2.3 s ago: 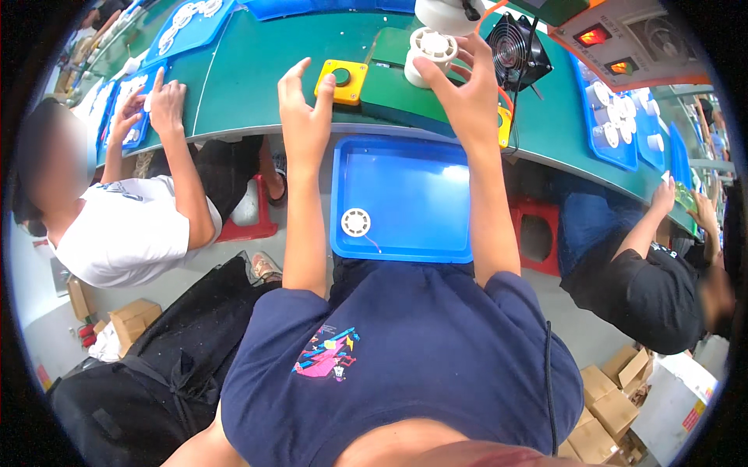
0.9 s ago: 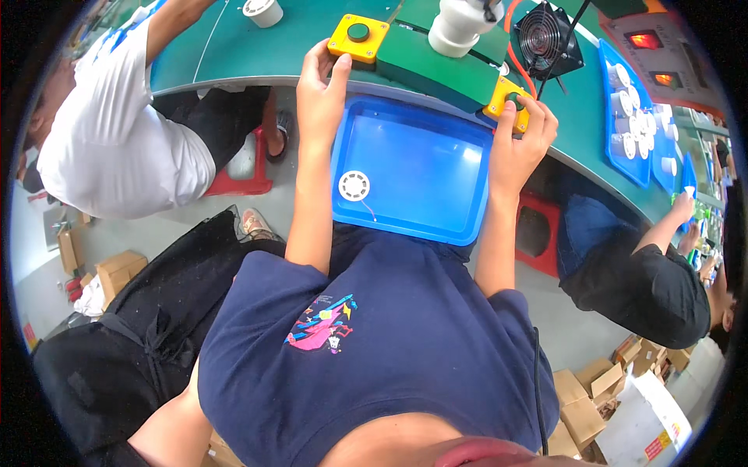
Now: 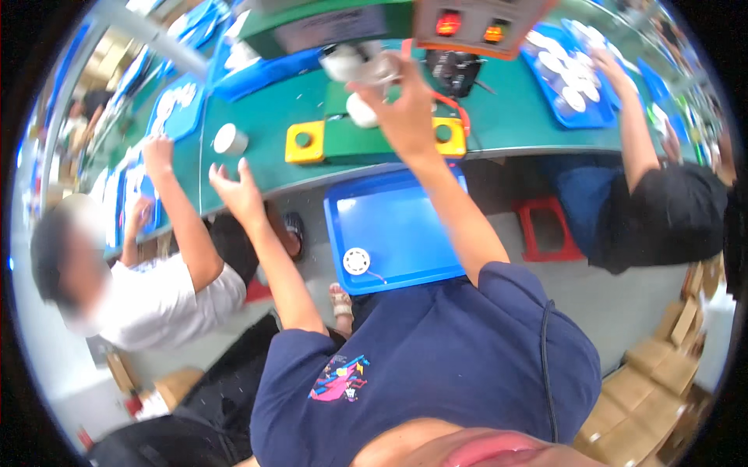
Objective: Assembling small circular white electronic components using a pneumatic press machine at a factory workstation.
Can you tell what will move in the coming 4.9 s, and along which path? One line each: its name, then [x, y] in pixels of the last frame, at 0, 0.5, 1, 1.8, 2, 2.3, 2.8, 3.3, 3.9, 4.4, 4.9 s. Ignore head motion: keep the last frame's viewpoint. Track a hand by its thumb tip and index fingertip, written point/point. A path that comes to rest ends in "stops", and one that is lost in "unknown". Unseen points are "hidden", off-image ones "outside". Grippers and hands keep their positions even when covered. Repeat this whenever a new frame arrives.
white cylindrical component: [380, 72] [576, 113] [569, 103] stops
white cylindrical component: [230, 140] [227, 142] [240, 143] [369, 88] [366, 93] stops
left hand: [242, 159]/[212, 164] [240, 136]/[204, 145] [260, 140]/[220, 140] [388, 104]/[350, 67] [384, 107]/[349, 74] [384, 110]/[352, 74] [379, 109]/[351, 73] [297, 132]/[290, 121] stops
right hand: [350, 91]/[385, 58] [561, 106]/[587, 112] [560, 107]/[579, 108] [358, 103]/[376, 68] [356, 107]/[375, 73] [358, 106]/[377, 74] [357, 104]/[375, 76] [420, 128]/[445, 104] [443, 134]/[449, 136] [383, 115]/[399, 94] [352, 109]/[373, 73]

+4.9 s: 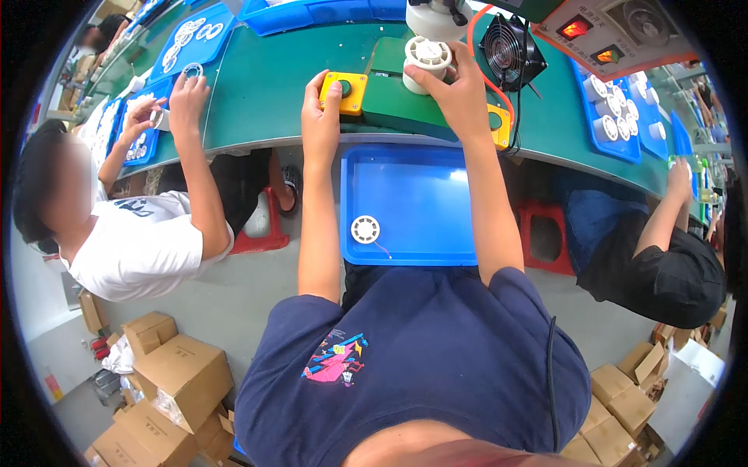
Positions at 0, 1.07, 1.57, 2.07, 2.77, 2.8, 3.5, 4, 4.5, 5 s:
white cylindrical component: [427, 61] [603, 151] [608, 138] [608, 139] [597, 130] [597, 130] hidden hidden hidden hidden
white cylindrical component with wire: [365, 229] [365, 229] [365, 229] [365, 229] [392, 222] [395, 221] [411, 194] [410, 186] [424, 195] [422, 192]
left hand: [336, 83]/[331, 72] [319, 84]/[316, 73] [319, 84]/[316, 74] [318, 119]/[305, 106] [385, 243]/[379, 213] [395, 243]/[387, 212] [423, 210]/[410, 180] [431, 194]/[398, 161] [449, 208]/[414, 168] [446, 207]/[411, 165]
right hand: [407, 71]/[434, 42] [603, 153]/[608, 135] [600, 138]/[610, 129] [597, 137]/[611, 137] [384, 237]/[389, 208] [389, 234]/[395, 206] [401, 193]/[413, 179] [396, 204]/[418, 166] [410, 219]/[429, 176] [407, 214]/[430, 171]

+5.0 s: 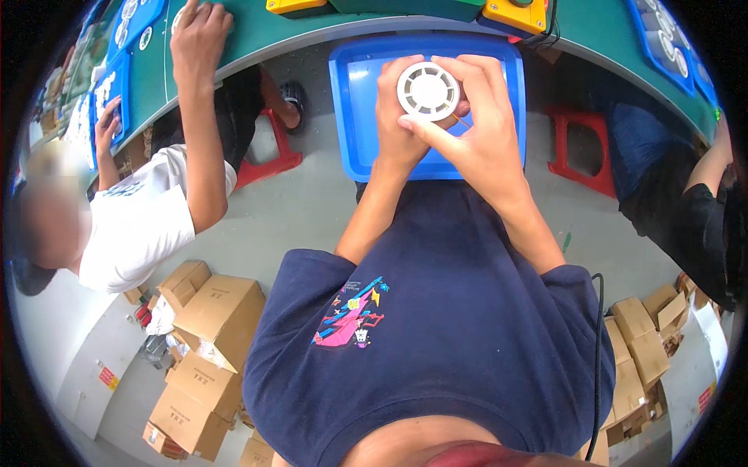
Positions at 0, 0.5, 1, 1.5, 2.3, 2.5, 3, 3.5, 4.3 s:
white cylindrical component with wire: [428, 92] [431, 91] [423, 61] [423, 52] [432, 89] [433, 89] [442, 95] [445, 49] outside
left hand: [466, 110]/[412, 58] [454, 118]/[415, 54] [439, 85]/[412, 28] [441, 65]/[409, 18] [466, 109]/[423, 50] [467, 108]/[421, 48] [467, 113]/[424, 54] [473, 74]/[426, 8] outside
right hand: [412, 122]/[437, 64] [434, 123]/[448, 78] [454, 88]/[460, 85] [452, 98]/[454, 91] [426, 117]/[446, 61] [426, 119]/[447, 61] [434, 122]/[458, 69] [429, 76]/[460, 23] outside

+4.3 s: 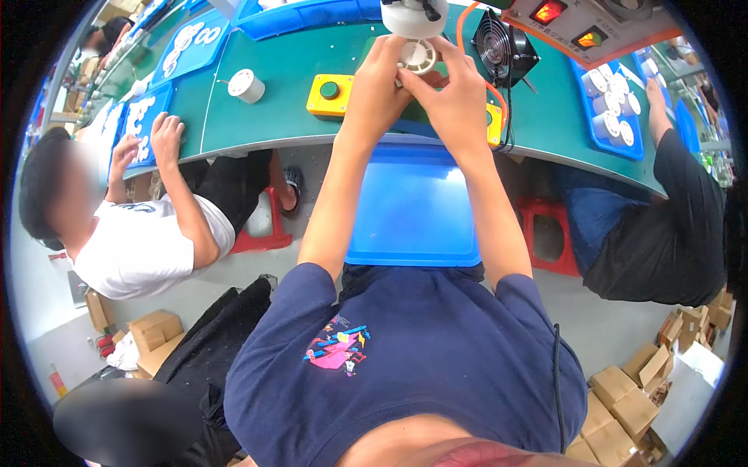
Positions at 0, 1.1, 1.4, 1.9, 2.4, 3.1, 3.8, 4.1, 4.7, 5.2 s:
white cylindrical component with wire: [416, 57] [415, 59] [414, 60] [410, 67] [410, 67] [410, 61] [492, 106] [603, 143] [609, 127] [607, 126]
left hand: [427, 73]/[409, 35] [414, 84]/[401, 42] [335, 97]/[312, 71] [329, 88]/[323, 75] [325, 87]/[319, 76] [322, 85]/[315, 77] [319, 89]/[314, 80] [305, 111]/[299, 101] [269, 98]/[223, 111] [260, 83]/[223, 88]
right hand: [399, 75]/[424, 38] [397, 67]/[420, 42] [394, 70]/[421, 40] [468, 122]/[475, 119] [478, 120]/[484, 122] [397, 72]/[429, 46] [465, 115]/[503, 87] [586, 138]/[608, 140] [600, 123]/[623, 135] [470, 199]/[479, 199]

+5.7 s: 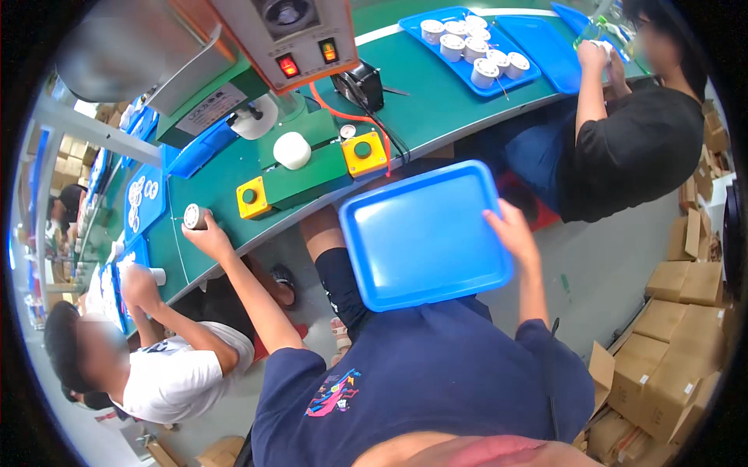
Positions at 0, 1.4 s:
blue plastic tray: [425, 236] [467, 58]
right hand: [486, 212]/[484, 211] [515, 82]/[525, 80]

